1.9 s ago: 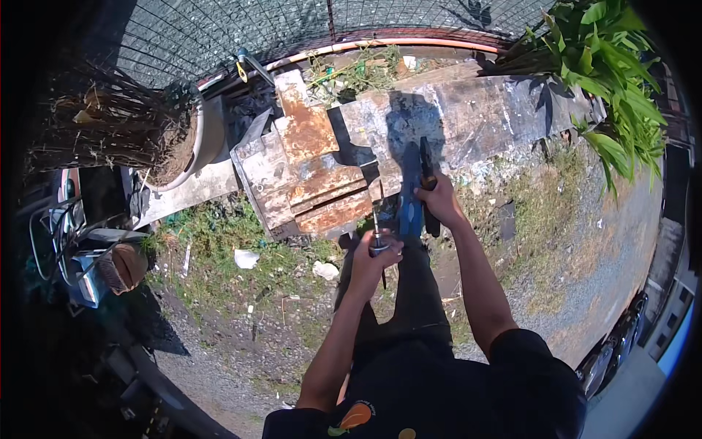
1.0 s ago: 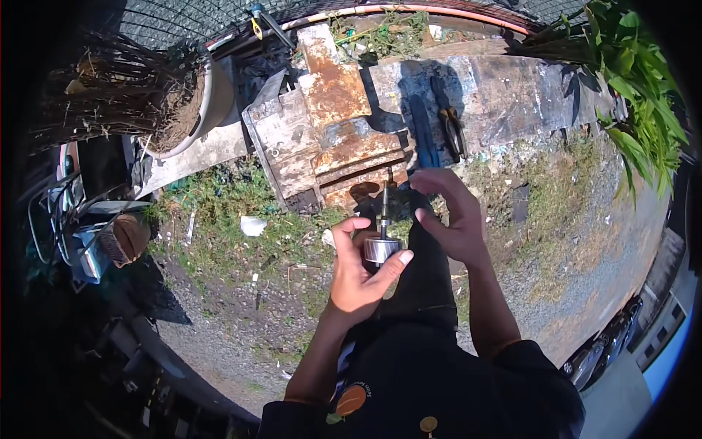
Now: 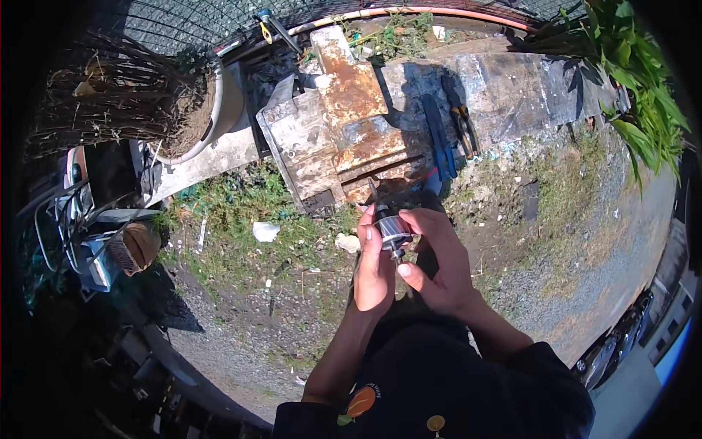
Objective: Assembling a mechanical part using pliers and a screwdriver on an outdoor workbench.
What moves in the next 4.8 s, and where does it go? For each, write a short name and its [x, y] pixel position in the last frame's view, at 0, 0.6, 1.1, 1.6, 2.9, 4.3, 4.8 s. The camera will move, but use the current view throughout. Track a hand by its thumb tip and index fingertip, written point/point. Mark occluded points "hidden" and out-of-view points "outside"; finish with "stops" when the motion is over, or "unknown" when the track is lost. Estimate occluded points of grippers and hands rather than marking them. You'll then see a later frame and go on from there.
metal motor rotor with shaft: [393, 232] [429, 196] [416, 191] [404, 176] [391, 182] [392, 183] [383, 183]
metal vise handle: hidden hidden hidden hidden [405, 206] [398, 229] hidden
left hand: [371, 229]/[376, 205] [404, 201]/[435, 169] [392, 196]/[432, 170] [398, 206]/[433, 188] [397, 194]/[401, 188] [398, 248]/[403, 241] [432, 227]/[431, 237]
right hand: [400, 264]/[409, 212] [437, 262]/[462, 204] [415, 214]/[408, 167] [409, 201]/[395, 155] [397, 201]/[382, 162] [398, 205]/[389, 165] [385, 202]/[378, 162]

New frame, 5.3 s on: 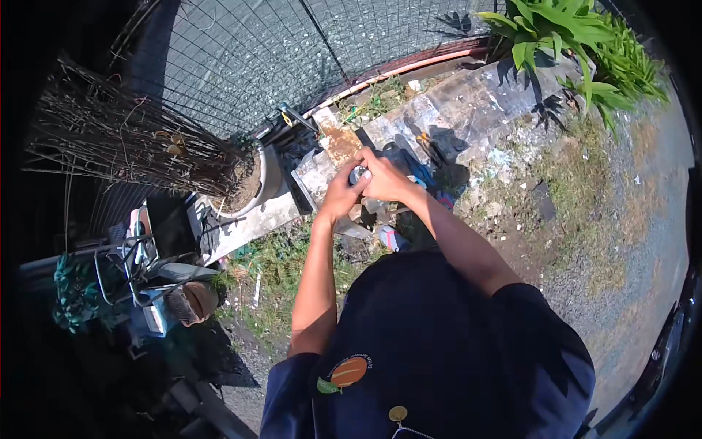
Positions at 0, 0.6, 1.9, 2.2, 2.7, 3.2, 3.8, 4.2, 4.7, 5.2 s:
metal motor rotor with shaft: [359, 176] [353, 178] [343, 189] stops
left hand: [362, 175]/[356, 154] [350, 174]/[352, 168] [336, 186]/[341, 185] [338, 184]/[342, 184] [336, 180]/[341, 180] stops
right hand: [358, 181]/[354, 156] [412, 206]/[410, 200] [422, 212]/[423, 211] [431, 216]/[432, 217] [428, 212]/[424, 207] [427, 209]/[421, 202] [424, 208]/[419, 200] [422, 209]/[419, 200] [414, 217]/[413, 205] [423, 207]/[415, 205]

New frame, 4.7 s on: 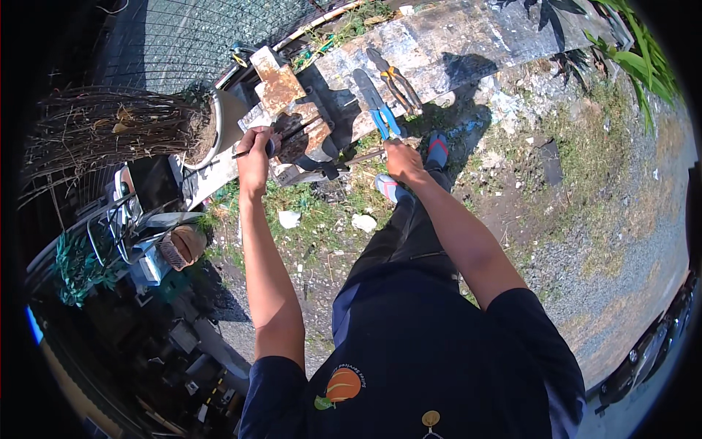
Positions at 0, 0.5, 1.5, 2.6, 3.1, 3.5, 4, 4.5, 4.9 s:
blue-handled crimping pliers: [376, 105] [376, 105] [376, 105] [370, 167] [340, 183] [328, 183] [335, 171] [327, 160] [325, 162]
left hand: [264, 132]/[275, 132] [266, 132]/[275, 131] [388, 137]/[384, 137] [375, 185]/[382, 182] [346, 200]/[358, 202] [335, 208]/[349, 211] [347, 201]/[346, 185] [334, 191]/[330, 168] [332, 191]/[328, 165]
right hand: [389, 164]/[390, 150] [396, 157]/[387, 152] [410, 116]/[406, 110] [393, 182]/[394, 188] [356, 186]/[355, 178] [362, 207]/[355, 193] [364, 192]/[359, 177] [355, 173]/[350, 158] [343, 178]/[340, 149]

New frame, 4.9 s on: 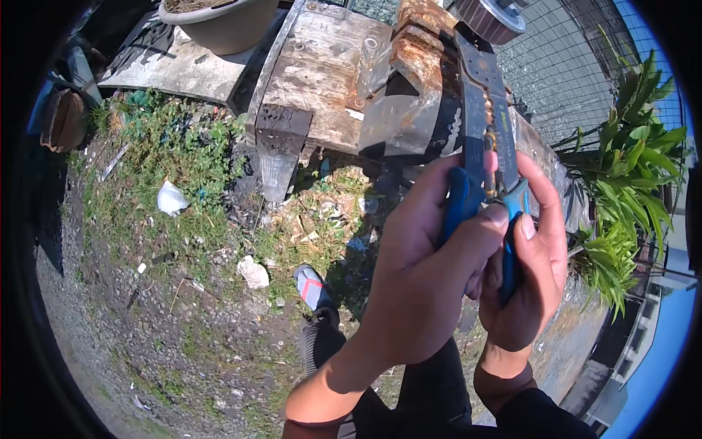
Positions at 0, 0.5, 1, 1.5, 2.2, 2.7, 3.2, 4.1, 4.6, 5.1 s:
blue-handled crimping pliers: [488, 154] [490, 150] [488, 156] [490, 167] [476, 169] [469, 176] [475, 156] [394, 317] [502, 301] [493, 177]
orange and black pliers: hidden hidden hidden [496, 149] [539, 147] [540, 132] [601, 121] [488, 154] [492, 150] [492, 150]
left hand: [488, 218]/[494, 165] [495, 218]/[503, 181] [491, 264]/[489, 203] [483, 234]/[484, 199] [428, 214]/[438, 205] [425, 203]/[442, 200] [437, 213]/[456, 211] [388, 369]/[393, 354] [483, 348]/[480, 317] [450, 65]/[391, 28]
right hand: [526, 210]/[514, 161] [526, 217]/[518, 164] [530, 218]/[518, 174] [490, 190]/[507, 176] [527, 189]/[521, 185] [560, 187]/[542, 157] [579, 178]/[570, 174] [486, 175]/[502, 162] [469, 309]/[475, 261] [489, 178]/[501, 166]

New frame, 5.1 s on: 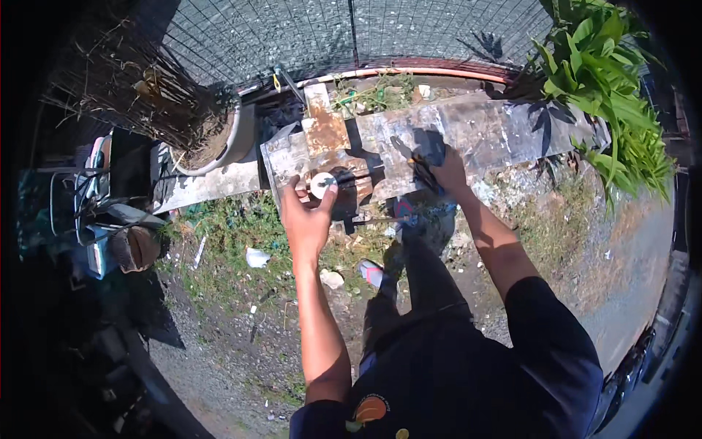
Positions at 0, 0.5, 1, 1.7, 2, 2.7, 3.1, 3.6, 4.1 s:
metal motor rotor with shaft: [322, 185] [324, 182] [326, 176] [283, 197] [279, 206] [289, 218] [300, 213] [298, 186] [297, 189]
blue-handled crimping pliers: [430, 173] [446, 154] stops
metal vise handle: [373, 221] [372, 222] [331, 240] hidden hidden hidden hidden hidden hidden
left hand: [330, 194]/[306, 183] [340, 183]/[327, 187] [338, 181]/[325, 193] [282, 184]/[310, 188] [274, 183]/[305, 191] [296, 185]/[318, 209] [307, 186]/[326, 206] [295, 171]/[307, 178] [285, 175]/[300, 181]
right hand: [436, 168]/[445, 152] [388, 230]/[388, 220] [334, 277]/[338, 263] [342, 246]/[335, 237] [323, 232]/[321, 206] [360, 181]/[340, 229] [374, 182]/[346, 215] [422, 188]/[433, 177] [421, 179]/[432, 168]

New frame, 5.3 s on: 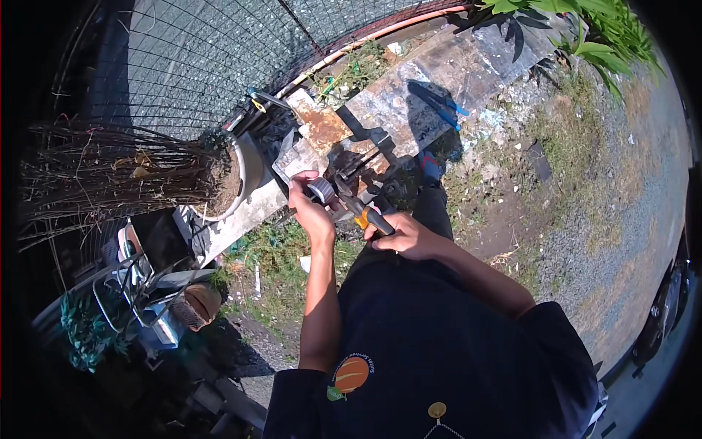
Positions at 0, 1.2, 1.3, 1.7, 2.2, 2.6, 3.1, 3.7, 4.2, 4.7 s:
metal motor rotor with shaft: [320, 191] [317, 201] [316, 198] [323, 197] [316, 204] [317, 215] [344, 208] [361, 181] [381, 159] [377, 148]
orange and black pliers: [362, 215] [356, 227] [359, 218] [364, 217] [386, 207] [435, 205] [388, 126] [391, 114] stops
left hand: [298, 180]/[321, 174] [292, 195]/[310, 192] [292, 195]/[309, 192] [300, 197]/[315, 195] [293, 201]/[311, 196] [300, 204]/[323, 204] [330, 192]/[352, 194] [343, 167]/[368, 164] [366, 183]/[389, 183] [386, 198]/[387, 192]
right hand: [378, 245]/[370, 239] [367, 246]/[362, 242] [369, 245]/[364, 242] [372, 257]/[365, 254] [396, 235]/[396, 234] [437, 222]/[441, 220] [391, 149]/[390, 133] [390, 202]/[381, 162] [381, 179]/[370, 147] [380, 165]/[369, 140]

